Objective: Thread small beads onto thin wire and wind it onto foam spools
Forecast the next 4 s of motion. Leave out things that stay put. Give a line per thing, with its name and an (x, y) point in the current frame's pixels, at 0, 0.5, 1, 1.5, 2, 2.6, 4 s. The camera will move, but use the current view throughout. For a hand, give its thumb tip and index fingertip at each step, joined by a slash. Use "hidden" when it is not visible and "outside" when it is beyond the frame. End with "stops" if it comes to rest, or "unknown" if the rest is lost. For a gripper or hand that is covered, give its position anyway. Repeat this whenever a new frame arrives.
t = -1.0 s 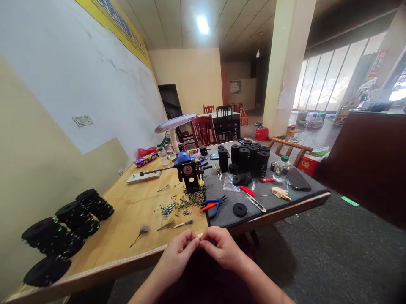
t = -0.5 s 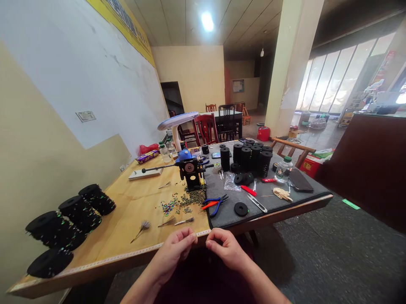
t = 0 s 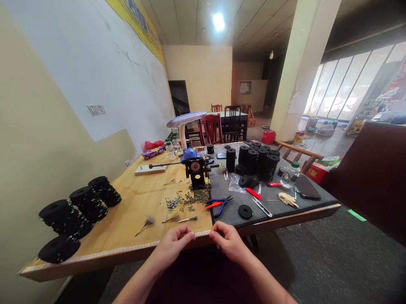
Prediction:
thin beaded wire: (202, 234) (194, 232) (179, 234) (165, 239) (176, 238) (172, 239) (181, 237)
left hand: (196, 233)/(191, 242) (181, 232)/(181, 239) (175, 230)/(174, 237) (150, 243)/(152, 249) (167, 261)/(175, 256) (167, 261)/(173, 248) (166, 259)/(170, 240)
right hand: (210, 233)/(213, 239) (203, 226)/(204, 225) (183, 233)/(184, 235) (182, 235)/(184, 237) (181, 234)/(183, 236) (180, 234)/(182, 237) (192, 232)/(192, 235)

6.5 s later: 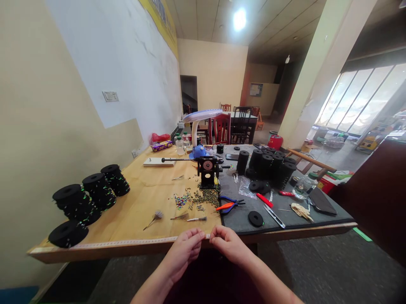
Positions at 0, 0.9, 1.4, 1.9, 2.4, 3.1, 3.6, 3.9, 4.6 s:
black foam spool: (256, 219) (256, 219) (254, 220) (227, 244) (211, 234) (212, 240) (213, 253) (212, 242) (213, 263)
thin beaded wire: (207, 238) (215, 249) (215, 249) (216, 248) (216, 248) (216, 260) (217, 259) (217, 250) hidden
left hand: (207, 232)/(201, 240) (211, 252)/(205, 259) (198, 277)/(199, 283) (222, 261)/(221, 227) (212, 242)/(211, 217) (213, 247)/(212, 224) (211, 261)/(214, 236) (215, 250)/(213, 231) (209, 256)/(213, 254)
right hand: (213, 240)/(212, 242) (228, 232)/(226, 229) (251, 218)/(254, 214) (229, 234)/(224, 234) (215, 258)/(216, 267) (216, 266)/(221, 276) (217, 254)/(221, 262) (218, 254)/(222, 262) (221, 255)/(218, 250)

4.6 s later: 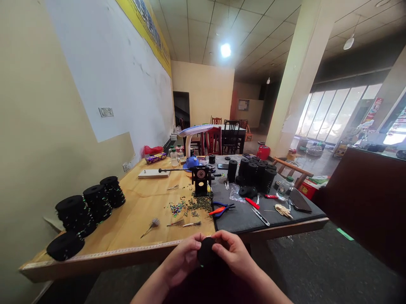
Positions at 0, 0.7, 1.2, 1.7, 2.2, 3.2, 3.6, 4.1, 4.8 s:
black foam spool: (207, 252) (210, 242) (209, 244) (212, 255) (207, 254) (213, 252) (215, 253) (217, 254) (217, 257)
left hand: (203, 245)/(206, 245) (210, 245)/(210, 239) (214, 246)/(209, 242) (216, 250)/(212, 252) (208, 243)/(207, 244) (213, 250)/(212, 238) (213, 255)/(215, 241) (216, 257)/(216, 246) (215, 259)/(214, 248)
right hand: (213, 245)/(211, 244) (213, 247)/(210, 246) (216, 252)/(211, 249) (216, 262)/(214, 261) (219, 252)/(219, 255) (218, 243)/(215, 248) (219, 244)/(218, 251) (221, 246)/(218, 252) (222, 250)/(221, 256)

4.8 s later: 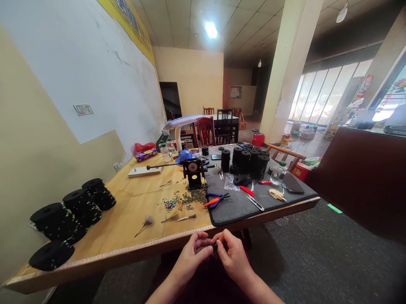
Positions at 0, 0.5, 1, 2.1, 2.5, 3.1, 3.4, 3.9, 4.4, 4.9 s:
black foam spool: (212, 247) (208, 246) (213, 250) (208, 255) (208, 254) (185, 242) (171, 244) (172, 238) (168, 238) (169, 243)
thin beaded wire: (214, 245) (214, 247) (215, 249) (210, 252) (209, 254) (187, 246) (173, 246) (173, 241) (171, 240) (173, 245)
left hand: (210, 249)/(209, 238) (214, 246)/(211, 240) (210, 254)/(213, 238) (213, 253)/(211, 247) (208, 253)/(205, 246) (186, 242)/(182, 239) (172, 241)/(170, 239) (170, 238)/(169, 236) (168, 236)/(166, 234) (169, 243)/(167, 237)
right hand: (216, 240)/(216, 246) (215, 242)/(214, 248) (216, 240)/(216, 246) (212, 246)/(211, 253) (210, 242)/(209, 249) (203, 220)/(204, 221) (194, 209)/(194, 210) (188, 206)/(188, 207) (186, 207)/(187, 209) (177, 238)/(178, 242)

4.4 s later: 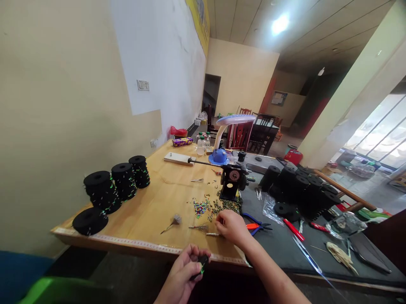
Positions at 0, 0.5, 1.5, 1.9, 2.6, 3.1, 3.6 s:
black foam spool: (200, 266) (205, 281) (208, 293) (209, 295) (210, 294) (217, 296) (217, 299)
thin beaded wire: (202, 270) (209, 287) hidden hidden hidden (221, 301) (220, 298)
left hand: (201, 264)/(196, 256) (206, 283)/(202, 267) (214, 299)/(211, 285) (216, 301)/(214, 286) (217, 299)/(213, 286) (220, 303)/(217, 283) (220, 298)/(216, 287)
right hand: (219, 224)/(219, 226) (216, 279)/(216, 285) (223, 296)/outside (224, 296)/(224, 303) (222, 297)/(223, 302) (224, 290)/(223, 285) (224, 287)/(224, 292)

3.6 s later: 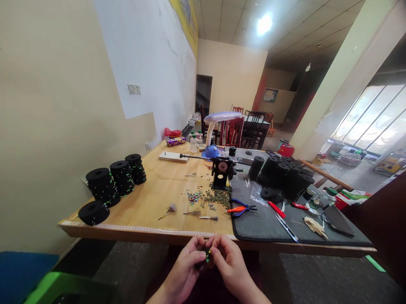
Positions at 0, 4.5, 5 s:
right hand: (211, 248)/(212, 254) (271, 212)/(267, 209) (269, 197)/(267, 195)

